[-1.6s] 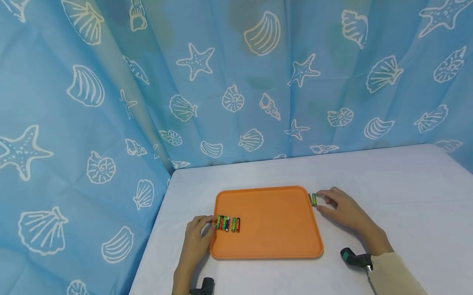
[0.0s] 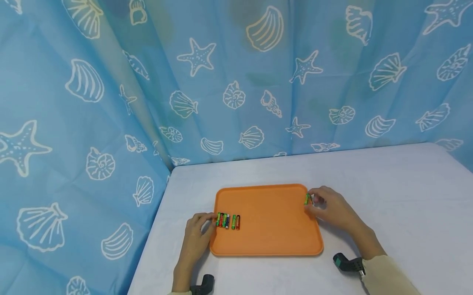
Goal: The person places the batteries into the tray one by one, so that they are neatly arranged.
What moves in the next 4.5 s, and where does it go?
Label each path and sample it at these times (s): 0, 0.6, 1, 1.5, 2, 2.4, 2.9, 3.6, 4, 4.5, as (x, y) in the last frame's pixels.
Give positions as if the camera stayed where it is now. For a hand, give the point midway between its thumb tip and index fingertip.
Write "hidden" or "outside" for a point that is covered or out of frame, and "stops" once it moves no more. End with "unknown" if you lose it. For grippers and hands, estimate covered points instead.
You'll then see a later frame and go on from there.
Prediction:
green battery: (307, 199) (282, 215) (266, 222) (260, 223) (257, 223) (252, 222) (248, 222) (245, 221) stops
right hand: (306, 200) (284, 216) (269, 223) (263, 223) (259, 221) (255, 221) (251, 221) (247, 220) (246, 220) (262, 209)

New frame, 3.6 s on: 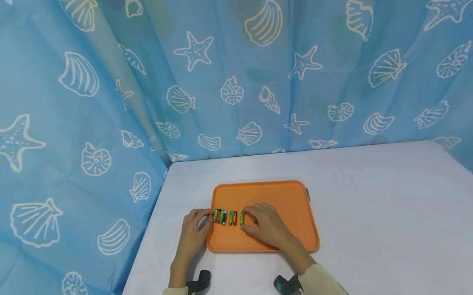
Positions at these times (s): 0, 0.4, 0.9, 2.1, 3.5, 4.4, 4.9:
thin dark green battery: (308, 193) (308, 193) (308, 193) (308, 193) (311, 193) (286, 202) (276, 207)
right hand: (245, 217) (243, 217) (259, 206) (308, 193) (311, 193) (287, 202) (278, 207)

